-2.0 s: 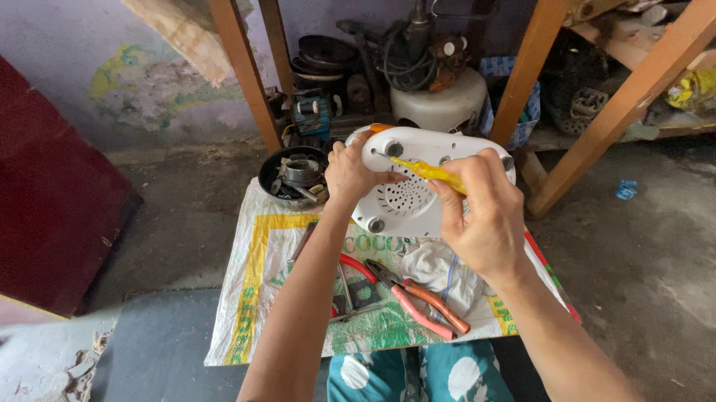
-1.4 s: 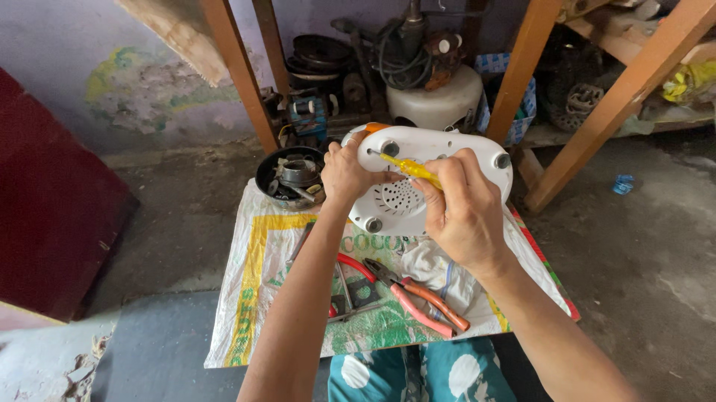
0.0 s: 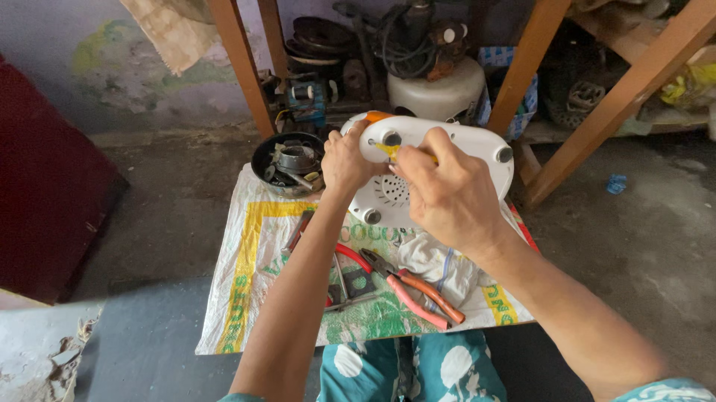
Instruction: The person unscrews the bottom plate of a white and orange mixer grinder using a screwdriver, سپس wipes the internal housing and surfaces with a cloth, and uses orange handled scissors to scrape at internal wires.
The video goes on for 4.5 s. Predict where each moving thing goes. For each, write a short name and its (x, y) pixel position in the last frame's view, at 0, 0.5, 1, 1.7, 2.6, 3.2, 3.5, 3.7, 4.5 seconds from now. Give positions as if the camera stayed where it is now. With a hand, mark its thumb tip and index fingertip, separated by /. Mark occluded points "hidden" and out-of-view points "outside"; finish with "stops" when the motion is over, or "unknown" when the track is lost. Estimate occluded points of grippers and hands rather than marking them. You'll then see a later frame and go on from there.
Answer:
yellow screwdriver: (397, 152) (399, 155) (423, 160) (414, 171) (415, 177) (415, 178) (415, 177) (414, 178) (407, 158)
right hand: (396, 169)/(404, 162) (397, 169)/(410, 158) (429, 170)/(441, 163) (420, 196)/(422, 183) (422, 199)/(427, 192) (420, 198)/(429, 190) (420, 200)/(428, 191) (421, 200)/(427, 191) (419, 182)/(425, 164)

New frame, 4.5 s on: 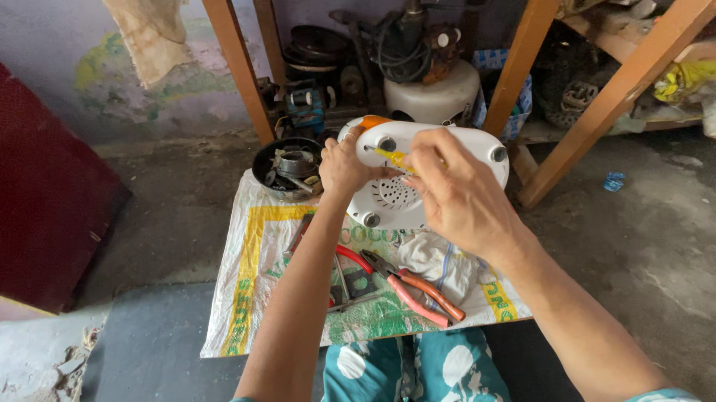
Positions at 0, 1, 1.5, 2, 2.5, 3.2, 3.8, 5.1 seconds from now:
white and orange mixer grinder: (423, 173) (424, 171) (424, 171) (426, 172) (424, 171) (422, 171) (421, 174) (412, 184)
yellow screwdriver: (401, 160) (408, 163) (408, 166) (402, 165) (400, 157) (393, 164) (398, 165) (419, 265)
left hand: (396, 178)/(358, 128) (398, 178)/(359, 126) (399, 179)/(360, 127) (397, 179)/(360, 128) (397, 176)/(361, 125) (393, 179)/(357, 127) (394, 182)/(355, 133) (371, 213)/(334, 168)
right hand: (413, 182)/(417, 165) (416, 176)/(428, 167) (411, 177)/(425, 172) (407, 180)/(421, 174) (396, 164)/(420, 162) (405, 175)/(410, 170) (397, 172)/(420, 174) (427, 276)/(435, 266)

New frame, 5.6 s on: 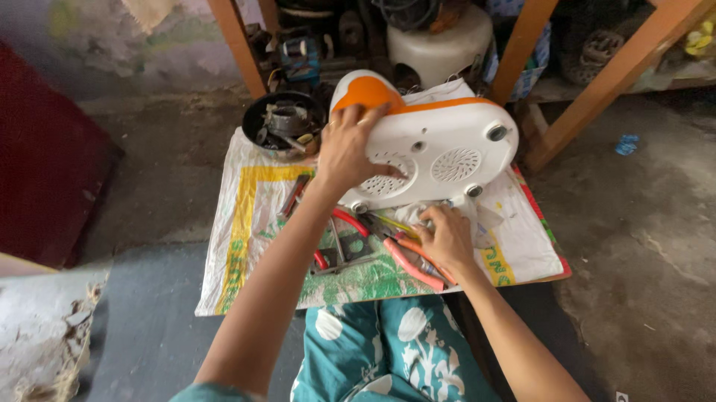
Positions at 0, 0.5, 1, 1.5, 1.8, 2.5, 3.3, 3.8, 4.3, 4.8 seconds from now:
white and orange mixer grinder: (416, 147) (420, 143) (416, 128) (397, 126) (398, 126) (394, 137) (385, 125) (382, 125) (397, 120) (402, 122)
left hand: (394, 179)/(382, 106) (391, 151)/(372, 101) (380, 130)/(356, 81) (354, 136)/(328, 94) (357, 155)/(315, 121) (357, 187)/(329, 187) (361, 187)/(341, 180) (367, 199)/(342, 192) (363, 192)/(343, 187) (358, 193)/(350, 188)
right hand: (415, 227)/(424, 219) (408, 234)/(419, 229) (408, 235)/(421, 233) (406, 235)/(420, 234) (406, 235)/(418, 232) (405, 233)/(428, 197) (413, 231)/(435, 186) (412, 234)/(437, 184) (412, 232)/(442, 184) (412, 227)/(430, 205)

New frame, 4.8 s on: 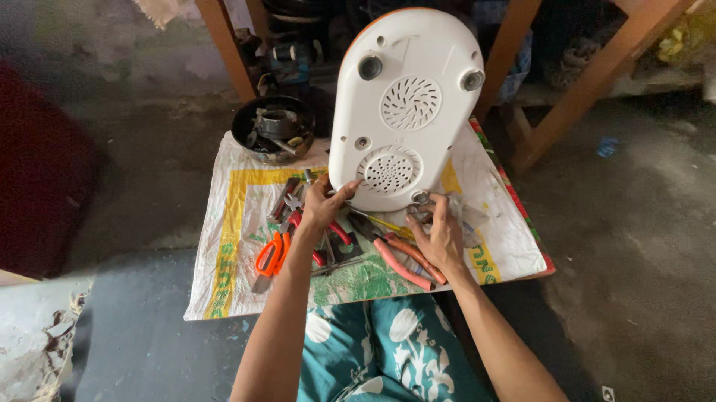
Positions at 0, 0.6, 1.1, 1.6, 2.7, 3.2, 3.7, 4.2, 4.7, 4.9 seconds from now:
left hand: (356, 184)/(348, 180) (357, 190)/(341, 191) stops
right hand: (408, 218)/(427, 197) (407, 218)/(418, 214) stops

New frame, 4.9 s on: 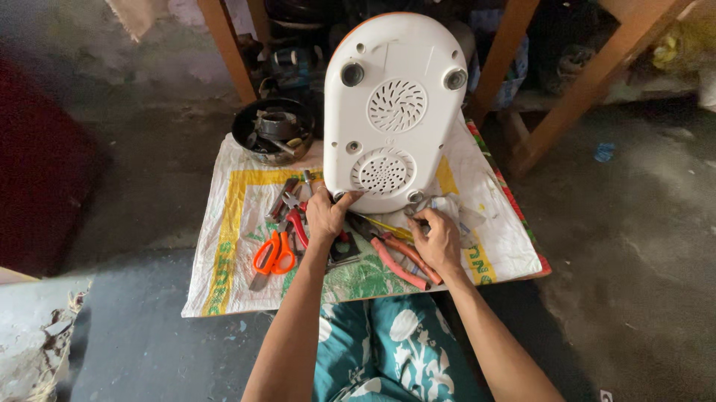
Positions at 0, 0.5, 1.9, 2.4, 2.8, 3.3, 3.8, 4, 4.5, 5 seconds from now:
white and orange mixer grinder: (392, 115) (395, 116) (382, 128) (357, 140) (347, 152) (348, 144) (331, 152) (333, 152) (365, 145) (355, 143)
left hand: (358, 192)/(338, 198) (358, 192)/(337, 190) (352, 166)/(347, 130) (357, 189)/(344, 165) (352, 199)/(334, 190) (322, 161)/(285, 92) (310, 174)/(319, 106) (311, 171)/(326, 111) (339, 158)/(346, 100) (351, 161)/(344, 105)
right hand: (409, 220)/(417, 220) (408, 222)/(414, 222) (398, 211)/(418, 204) (429, 163)/(451, 125) (422, 179)/(451, 142) (418, 208)/(433, 192) (395, 239)/(411, 220) (396, 240)/(410, 231) (398, 243)/(400, 228) (406, 229)/(405, 219)

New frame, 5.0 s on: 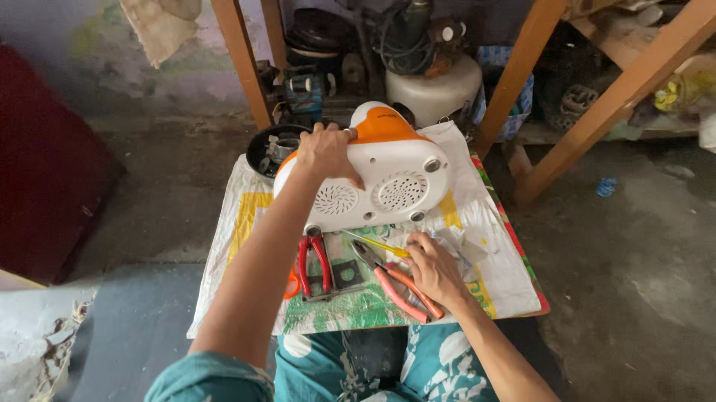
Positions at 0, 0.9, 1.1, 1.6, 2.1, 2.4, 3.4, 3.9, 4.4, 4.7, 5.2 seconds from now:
yellow screwdriver: (397, 251) (438, 220) (429, 210) (415, 210) (406, 206) (400, 203) (389, 192) stops
left hand: (357, 190)/(353, 135) (360, 191)/(358, 134) (376, 186)/(348, 147) (383, 177)/(352, 147) stops
right hand: (408, 259)/(407, 248) (448, 233)/(453, 224) (437, 225)/(442, 213) (420, 225)/(424, 218) (409, 225)/(412, 218) (402, 223)/(403, 216) (386, 208)/(392, 201) (389, 215)/(394, 204) (387, 207)/(396, 203) (395, 206)/(406, 201) (400, 219)/(396, 189)

